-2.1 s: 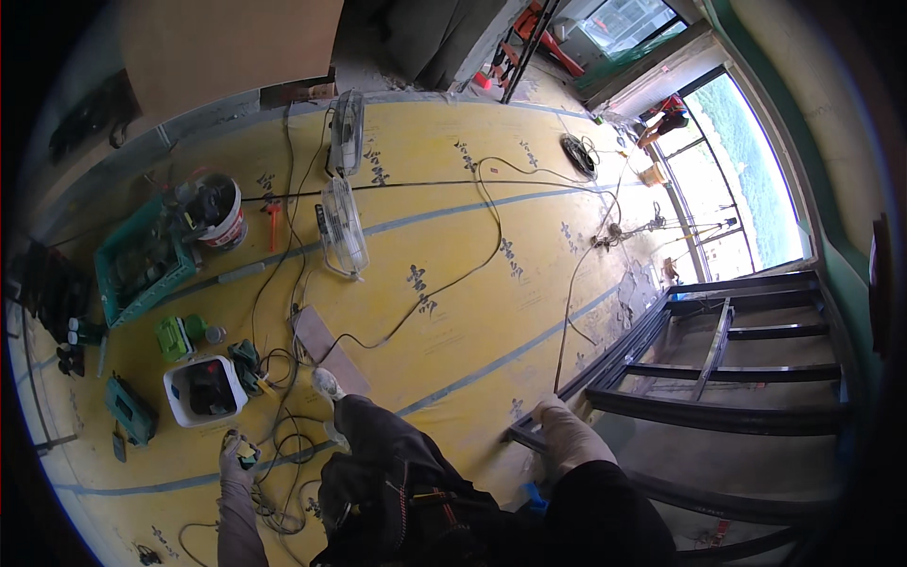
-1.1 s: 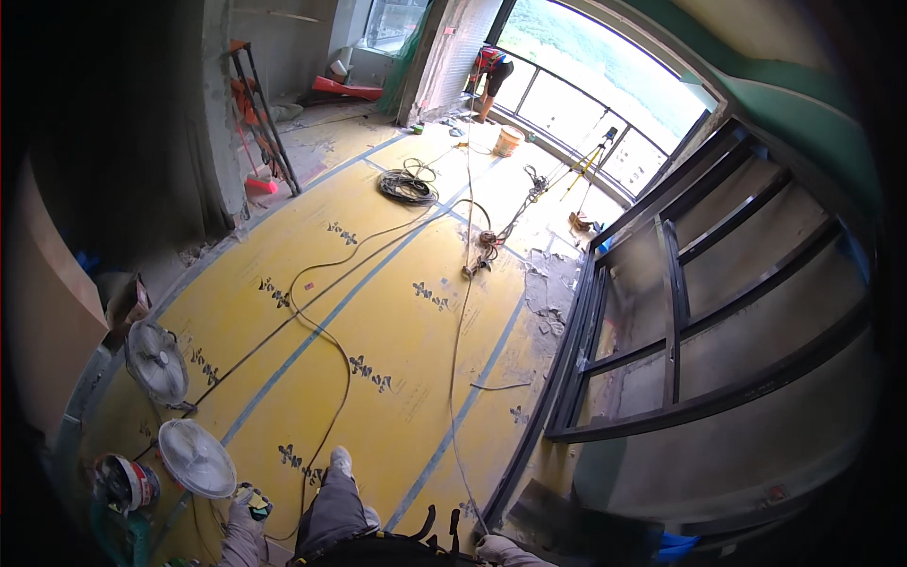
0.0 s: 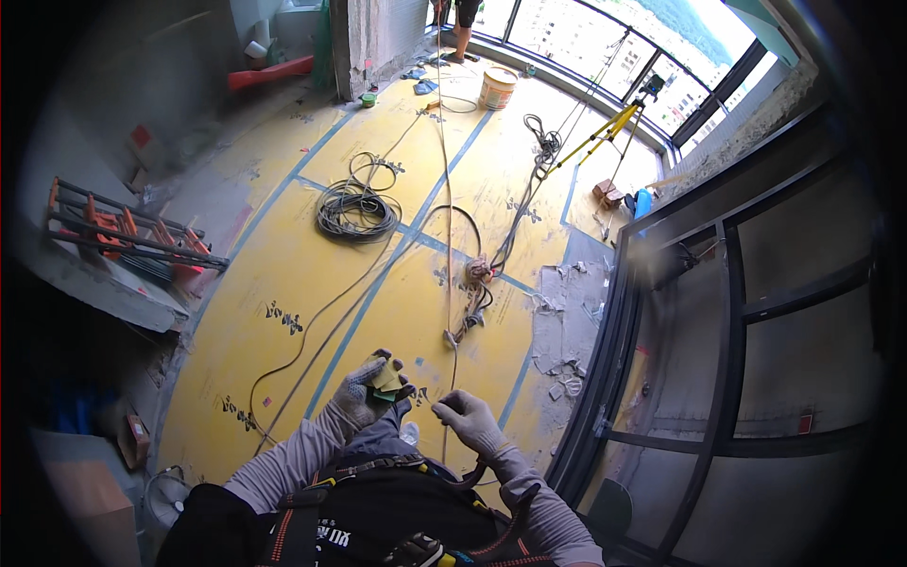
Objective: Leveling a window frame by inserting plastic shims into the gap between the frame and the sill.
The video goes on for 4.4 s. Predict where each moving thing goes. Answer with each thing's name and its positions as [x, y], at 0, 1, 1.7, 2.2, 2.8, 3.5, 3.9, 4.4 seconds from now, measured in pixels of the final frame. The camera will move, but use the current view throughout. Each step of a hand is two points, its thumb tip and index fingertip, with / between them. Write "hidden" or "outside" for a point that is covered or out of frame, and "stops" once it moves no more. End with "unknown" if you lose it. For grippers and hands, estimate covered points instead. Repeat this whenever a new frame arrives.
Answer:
bunch of yellow and green plastic shims: [385, 380] [524, 88] [558, 60] [553, 46] hidden hidden [545, 73] [547, 82]
thick black plastic shim: hidden hidden [561, 64] [564, 45] [569, 48] [569, 59] [565, 81] [565, 84]
left hand: [381, 364]/[388, 358] [520, 79]/[523, 82] [557, 55]/[560, 57] [552, 43]/[555, 46] [569, 46]/[569, 49] [565, 57]/[564, 60] [547, 71]/[546, 72] [548, 73]/[546, 78]
right hand: [436, 407]/[440, 408] [527, 100]/[521, 104] [565, 70]/[560, 72] [567, 49]/[565, 51] [571, 52]/[572, 54] [567, 60]/[571, 64] [563, 82]/[566, 86] [563, 84]/[566, 89]

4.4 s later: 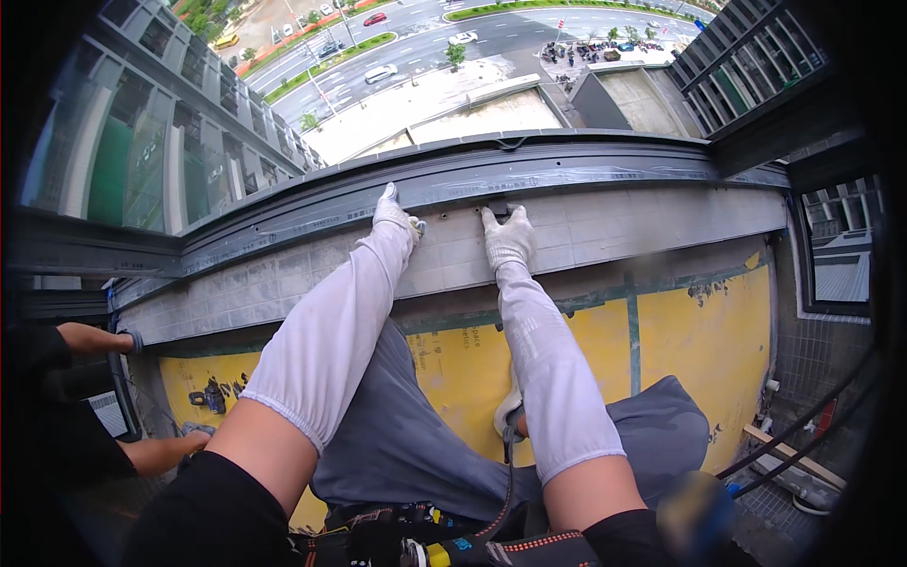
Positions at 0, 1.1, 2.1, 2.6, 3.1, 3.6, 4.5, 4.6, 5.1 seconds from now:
bunch of yellow and green plastic shims: [417, 230] [479, 240] [457, 232] [451, 224] [444, 213] [438, 216] [450, 230] [441, 220] [443, 214]
left hand: [389, 176]/[399, 198] [482, 206]/[494, 214] [454, 190]/[455, 211] [446, 182]/[446, 198] [420, 172]/[434, 193] [434, 187]/[434, 192] [444, 217]/[445, 214] [430, 205]/[431, 202] [452, 227]/[449, 222]
right hand: [488, 211]/[511, 215] [487, 243]/[490, 242] [516, 223]/[514, 230] [493, 224]/[517, 221] [490, 218]/[512, 209] [488, 218]/[508, 212] [489, 220]/[510, 220] [480, 210]/[504, 210] [483, 195]/[498, 200]

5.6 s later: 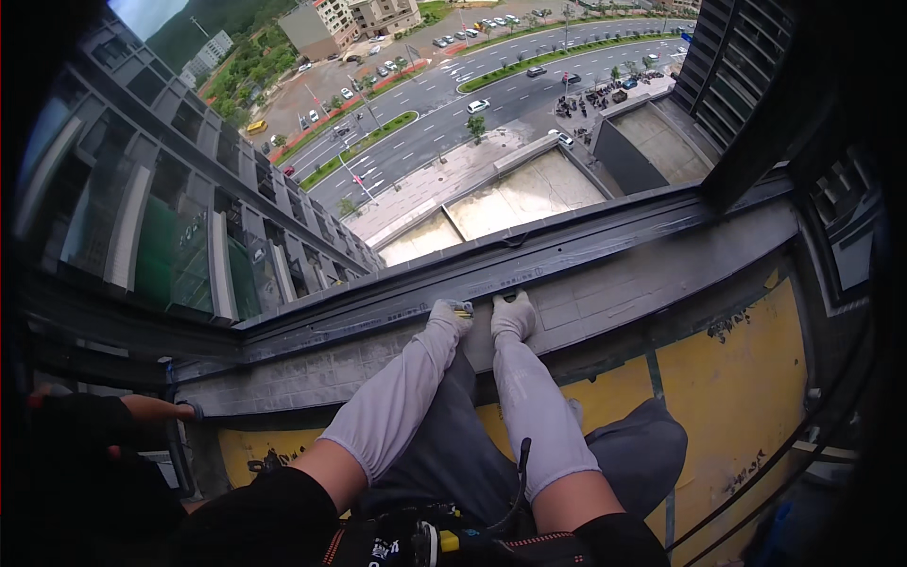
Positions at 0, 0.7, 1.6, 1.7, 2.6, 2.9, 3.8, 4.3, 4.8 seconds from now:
bunch of yellow and green plastic shims: [462, 312] [468, 332] [485, 321] [485, 322] [499, 341] [496, 341] [498, 341] [495, 341] hidden
green plastic shim: [509, 296] [505, 321] [505, 321] [505, 321] [505, 321] [505, 321] [505, 321] [505, 321] hidden
left hand: [458, 302]/[457, 300] [468, 312]/[474, 313] [473, 299]/[482, 301] [474, 299]/[484, 302] [489, 322]/[496, 325] [489, 322]/[495, 324] [485, 323]/[494, 325] [483, 321]/[492, 324] [494, 348]/[479, 329]
right hand: [497, 296]/[514, 293] [508, 333]/[536, 320] [486, 334]/[496, 329] [487, 334]/[496, 330] [500, 344]/[512, 340] [502, 343]/[513, 340] [505, 344]/[515, 343] [499, 346]/[509, 343] [521, 331]/[533, 334]

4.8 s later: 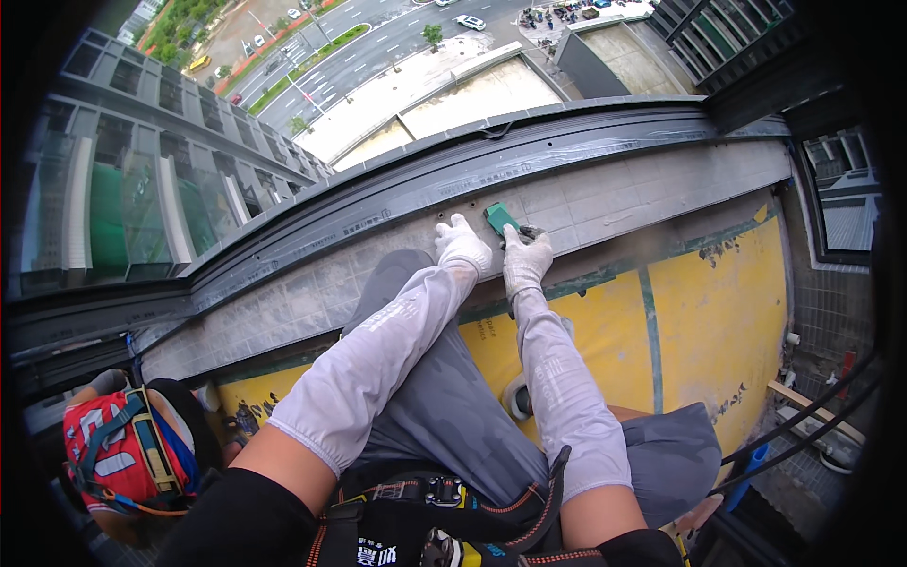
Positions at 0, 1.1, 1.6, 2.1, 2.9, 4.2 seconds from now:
green plastic shim: [503, 221] [496, 216] [481, 203] stops
left hand: [475, 245]/[454, 224] [485, 217]/[480, 205] [381, 196]/[377, 186] [357, 197]/[382, 193] [350, 201]/[374, 186] [354, 201]/[378, 184]
right hand: [506, 226]/[520, 229] [490, 228]/[512, 217] [462, 210]/[483, 204] [467, 213]/[490, 208] [465, 205]/[488, 203] [475, 210]/[494, 197]

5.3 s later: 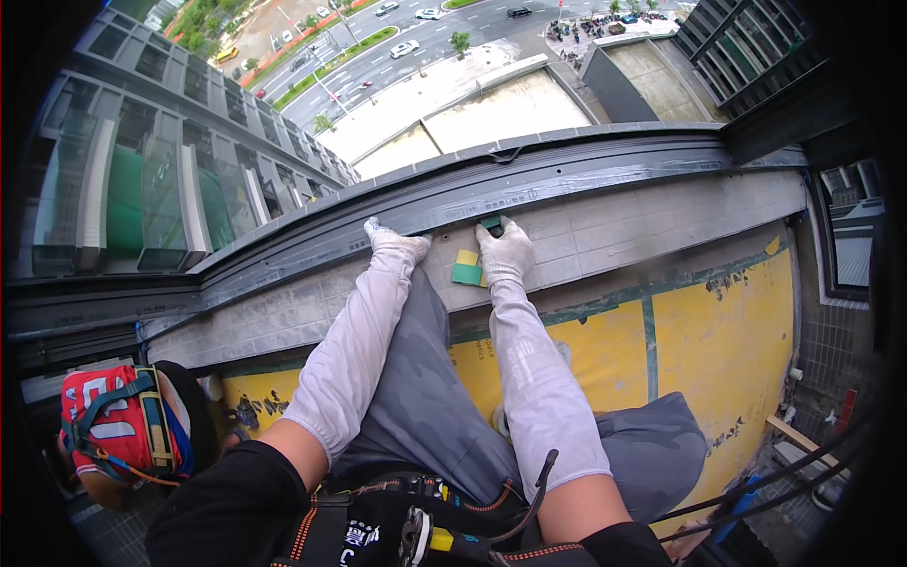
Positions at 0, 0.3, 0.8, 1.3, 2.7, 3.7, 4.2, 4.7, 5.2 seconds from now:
green plastic shim: [492, 223] hidden hidden hidden hidden [494, 232] [519, 239] [526, 247] [526, 247]
left hand: [372, 213]/[398, 201] [372, 216]/[397, 203] [374, 219]/[399, 207] [372, 209]/[398, 195] [409, 221]/[441, 211] [364, 215]/[393, 198] [379, 210]/[404, 192] [382, 204]/[387, 188] [438, 214]/[434, 217]
right hand: [479, 228]/[500, 222] [475, 228]/[499, 221] [475, 227]/[500, 221] [464, 224]/[493, 208] [505, 256]/[535, 243] [487, 247]/[516, 243] [513, 255]/[538, 243] [451, 286]/[450, 257] [484, 284]/[497, 266]

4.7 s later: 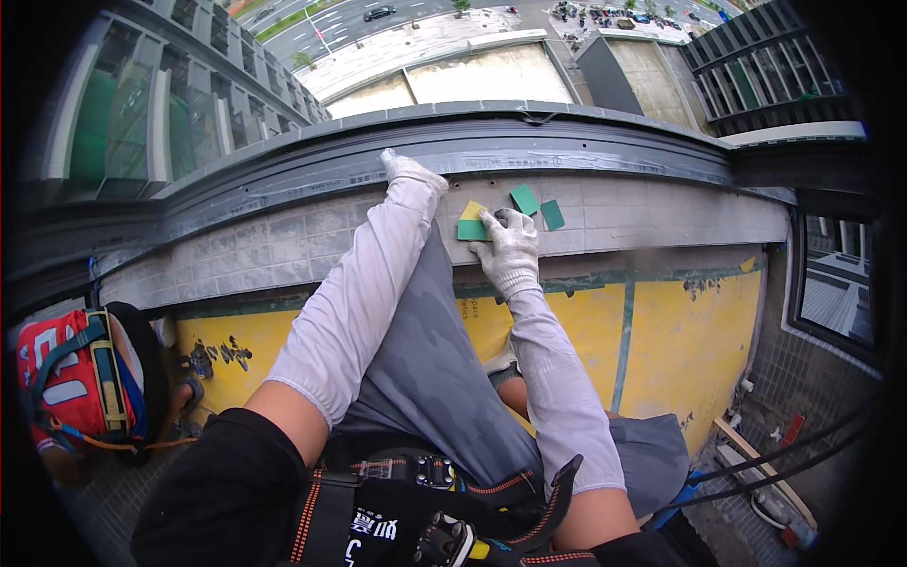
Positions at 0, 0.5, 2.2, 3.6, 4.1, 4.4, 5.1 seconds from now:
green plastic shim: [472, 230] [533, 242] [509, 235] stops
yellow plastic shim: [514, 246] [514, 246] [490, 191] [535, 201] [532, 201] [525, 193] hidden
left hand: [415, 156]/[421, 142] [471, 178]/[462, 180] [415, 164]/[409, 161] [413, 150]/[440, 148] [414, 158]/[437, 154] [417, 163]/[438, 154] [427, 163]/[441, 155]
right hand: [487, 250]/[493, 221] [519, 254]/[535, 240] [504, 207]/[526, 193] [528, 215]/[546, 214] [522, 211]/[535, 213] [513, 191]/[529, 195] [516, 187]/[526, 186]

